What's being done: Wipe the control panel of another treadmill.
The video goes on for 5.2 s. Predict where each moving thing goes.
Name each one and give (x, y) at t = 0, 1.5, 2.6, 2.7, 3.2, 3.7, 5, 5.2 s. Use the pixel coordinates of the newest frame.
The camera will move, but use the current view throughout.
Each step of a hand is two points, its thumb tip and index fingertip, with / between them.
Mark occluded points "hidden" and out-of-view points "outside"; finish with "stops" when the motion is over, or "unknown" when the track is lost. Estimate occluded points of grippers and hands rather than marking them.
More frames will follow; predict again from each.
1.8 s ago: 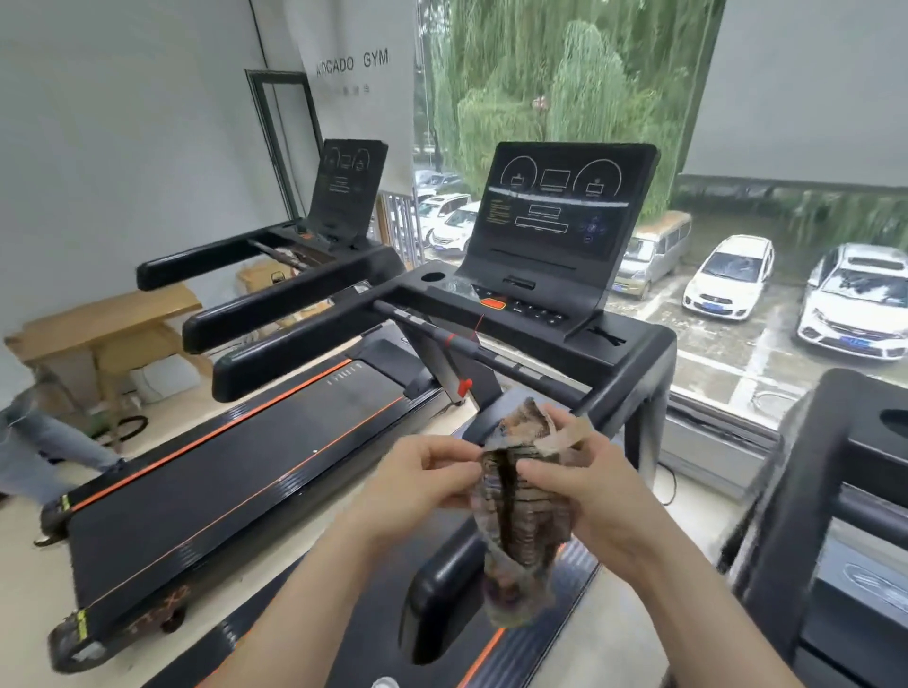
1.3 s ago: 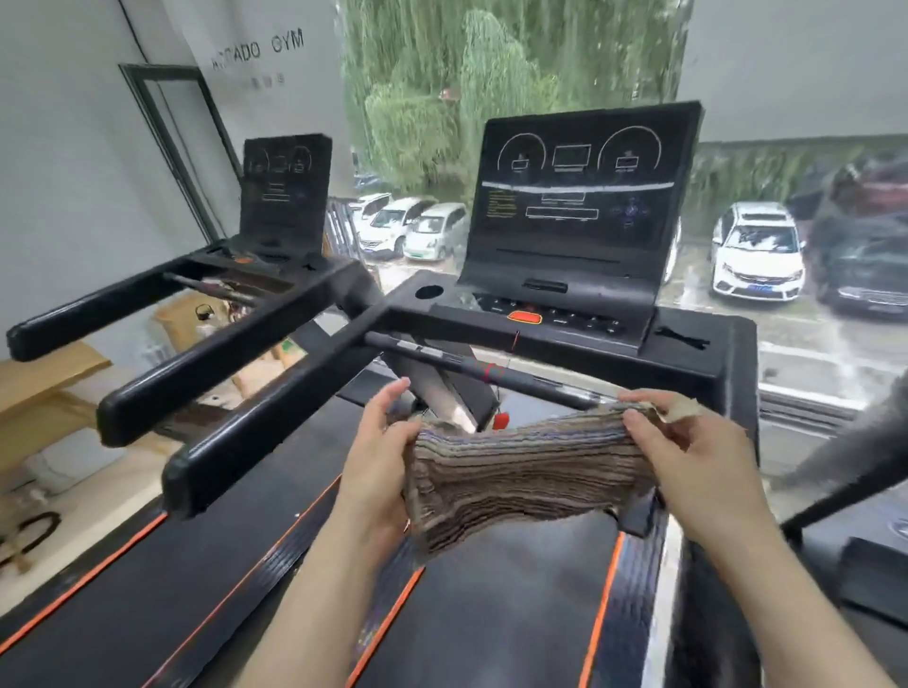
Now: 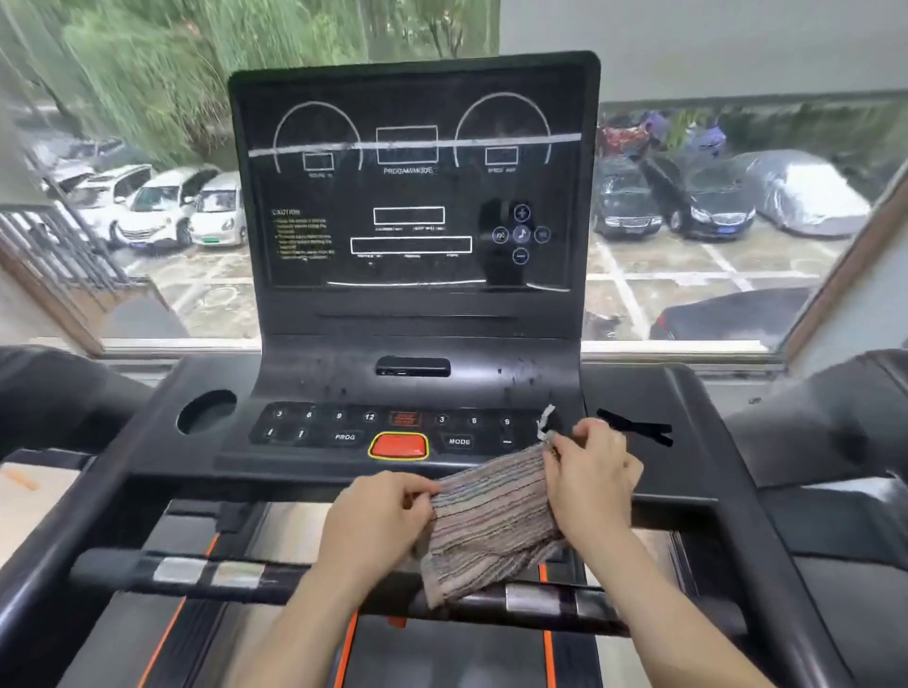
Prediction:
striped cleaning cloth: (491, 522) (553, 447) (551, 443) (549, 436) (544, 450) (556, 485) (395, 451) (430, 447)
left hand: (427, 488)/(444, 476) (502, 440)/(500, 438) (512, 449)/(513, 438) (509, 450)/(509, 438) (492, 465)/(489, 449) (488, 467)/(492, 435) (289, 407)/(282, 397) (265, 408)/(244, 399)
right hand: (551, 454)/(551, 448) (536, 444)/(527, 416) (554, 438)/(514, 411) (543, 414)/(504, 387) (548, 423)/(506, 398) (547, 494)/(496, 463) (327, 447)/(349, 414) (394, 428)/(416, 397)

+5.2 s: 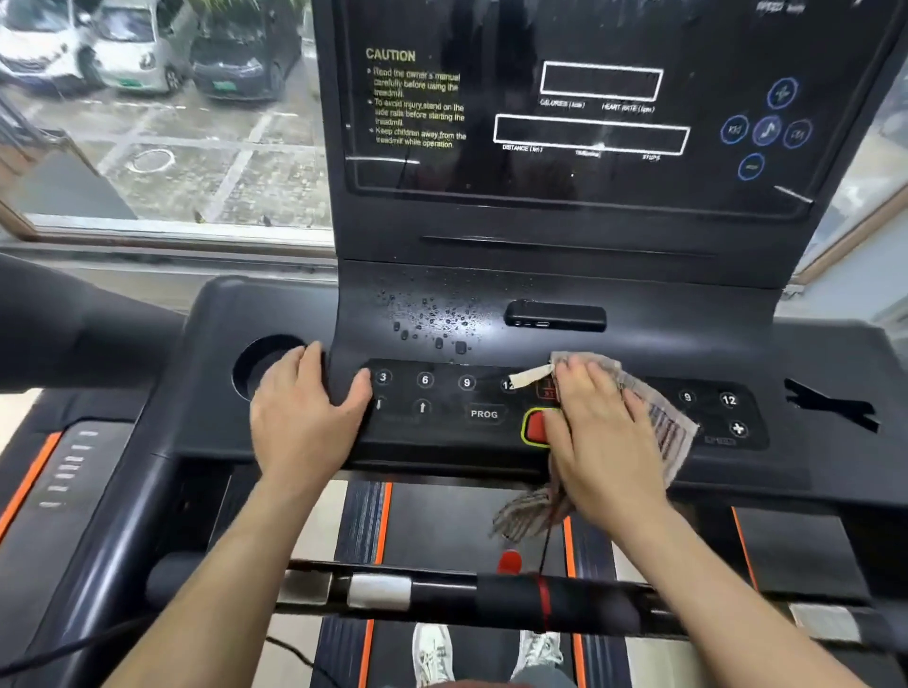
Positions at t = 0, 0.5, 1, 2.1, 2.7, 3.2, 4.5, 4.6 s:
striped cleaning cloth: (603, 433) (550, 439) (449, 427) (457, 421) (521, 434) (546, 420) (419, 403) (509, 407)
left hand: (360, 368)/(317, 350) (348, 370)/(329, 360) (324, 368)/(326, 339) (330, 366)/(329, 344) (343, 356)/(327, 351) (329, 360)/(324, 353) stops
right hand: (556, 408)/(563, 358) (481, 429)/(494, 382) (383, 428)/(385, 386) (407, 400)/(410, 363) (473, 431)/(484, 378) (497, 401)/(504, 348) (378, 369)/(348, 337) (473, 385)/(448, 340)

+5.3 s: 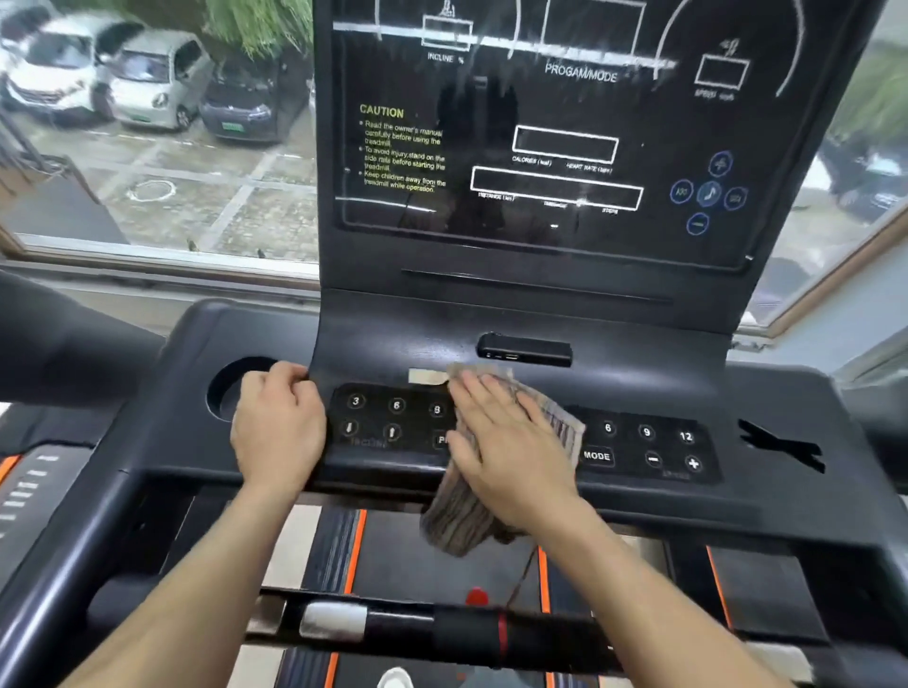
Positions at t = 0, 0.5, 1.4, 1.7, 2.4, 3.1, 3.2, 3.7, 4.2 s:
striped cleaning cloth: (499, 454) (655, 460) (784, 467) (792, 498) (626, 385) (443, 361) (419, 359) (447, 381) (453, 399)
left hand: (292, 380)/(301, 372) (477, 425)/(474, 398) (707, 471)/(726, 486) (667, 367)/(685, 356) (644, 402)/(620, 360) (447, 372)/(433, 347) (415, 369)/(404, 339) (447, 412)/(461, 366) (479, 422)/(474, 382)
right hand: (457, 431)/(456, 375) (634, 406)/(630, 364) outside/(904, 367) (879, 350)/(883, 329) (667, 394)/(669, 352) (468, 387)/(470, 351) (439, 382)/(446, 344) (477, 391)/(504, 352) (501, 433)/(507, 392)

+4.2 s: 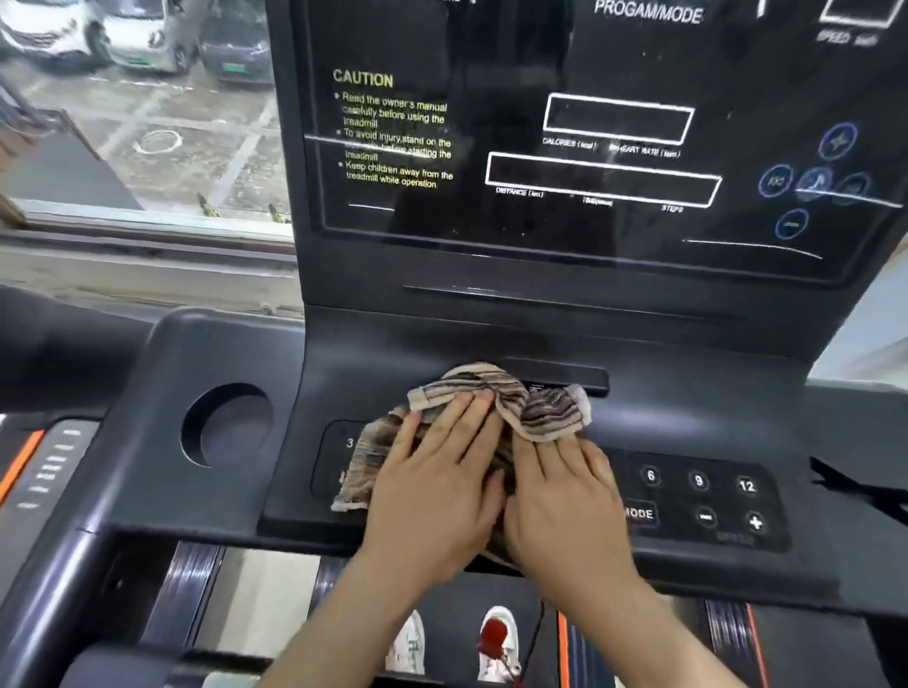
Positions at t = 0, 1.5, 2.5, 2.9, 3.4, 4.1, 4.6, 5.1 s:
striped cleaning cloth: (465, 437) (444, 418) (386, 438) (426, 418) (597, 376) (633, 361) (545, 324) (662, 379)
left hand: (496, 470)/(491, 413) (343, 391)/(346, 358) (305, 393)/(299, 372) (353, 405)/(330, 352) (432, 435)/(442, 392) (439, 421)/(450, 376) (513, 360)/(544, 335) (676, 306)/(674, 308)
right hand: (522, 483)/(529, 425) (449, 406)/(437, 347) (361, 418)/(355, 357) (435, 398)/(401, 363) (650, 342)/(655, 298) (703, 333)/(703, 296) (527, 328)/(522, 300) (717, 324)/(714, 306)

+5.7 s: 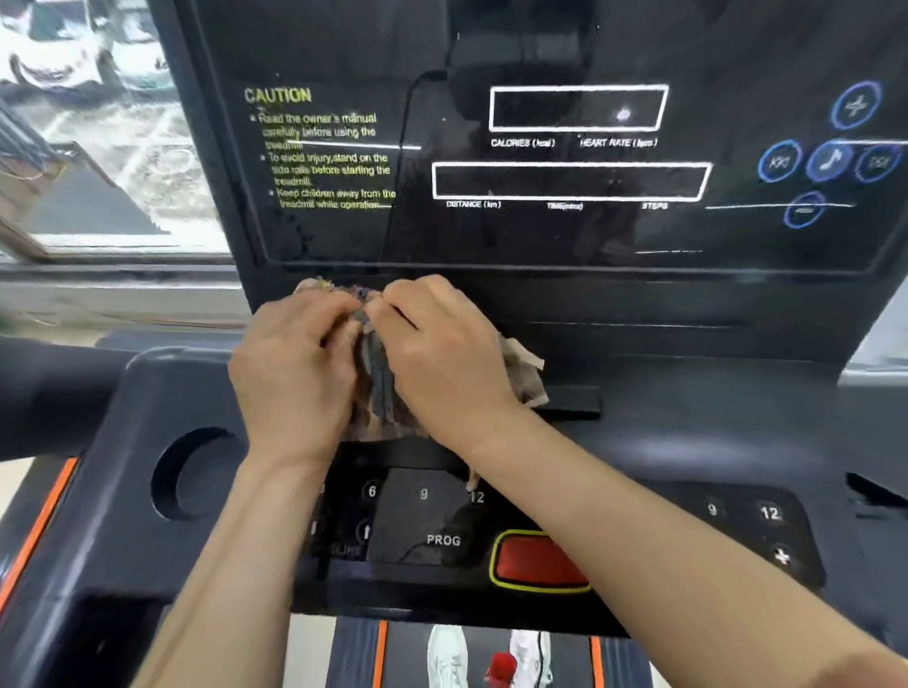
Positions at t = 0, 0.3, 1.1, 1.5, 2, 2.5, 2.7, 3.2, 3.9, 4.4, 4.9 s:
striped cleaning cloth: (397, 369) (463, 387) (663, 396) (425, 370) (737, 377) (723, 488) (724, 446) (765, 523) (784, 145) (721, 57) (806, 41)
left hand: (344, 320)/(348, 303) (430, 318)/(446, 304) (633, 329)/(657, 320) (362, 317)/(379, 300) (767, 321)/(765, 316) (758, 465)/(761, 434) (787, 437)/(821, 376) (731, 439)/(765, 411) (652, 329)/(646, 315) (594, 337)/(604, 318) (551, 353)/(586, 332)
right hand: (394, 311)/(391, 314) (499, 301)/(480, 308) (703, 323)/(682, 310) (408, 325)/(408, 316) (815, 330)/(794, 310) (808, 509)/(794, 450) (791, 430)/(817, 376) (753, 500)/(781, 450) (743, 100)/outside (736, 8)/outside outside

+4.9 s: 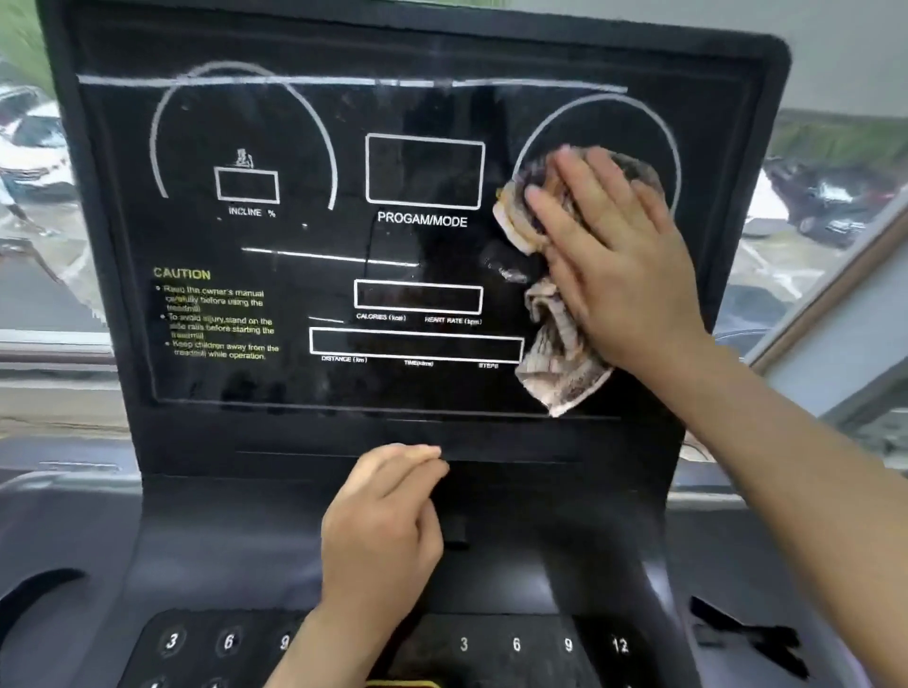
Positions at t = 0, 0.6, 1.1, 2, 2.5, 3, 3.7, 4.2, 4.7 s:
striped cleaning cloth: (570, 267) (428, 272) (336, 288) (152, 274) (123, 294) (116, 348) (99, 247) (147, 93) (210, 55)
left hand: (412, 487)/(446, 466) (301, 451)/(338, 431) (211, 410)/(131, 362) (158, 432)/(151, 386) (143, 423)/(155, 389) (162, 428)/(162, 398) (117, 251)/(149, 270) (91, 247)/(120, 234) (87, 246)/(123, 237)
right hand: (552, 238)/(535, 188) (412, 247)/(401, 178) (323, 261)/(318, 193) (137, 253)/(107, 194) (54, 245)/(122, 248) (50, 303)/(128, 298) (56, 198)/(77, 209) (32, 23)/(145, 8) outside/(60, 11)

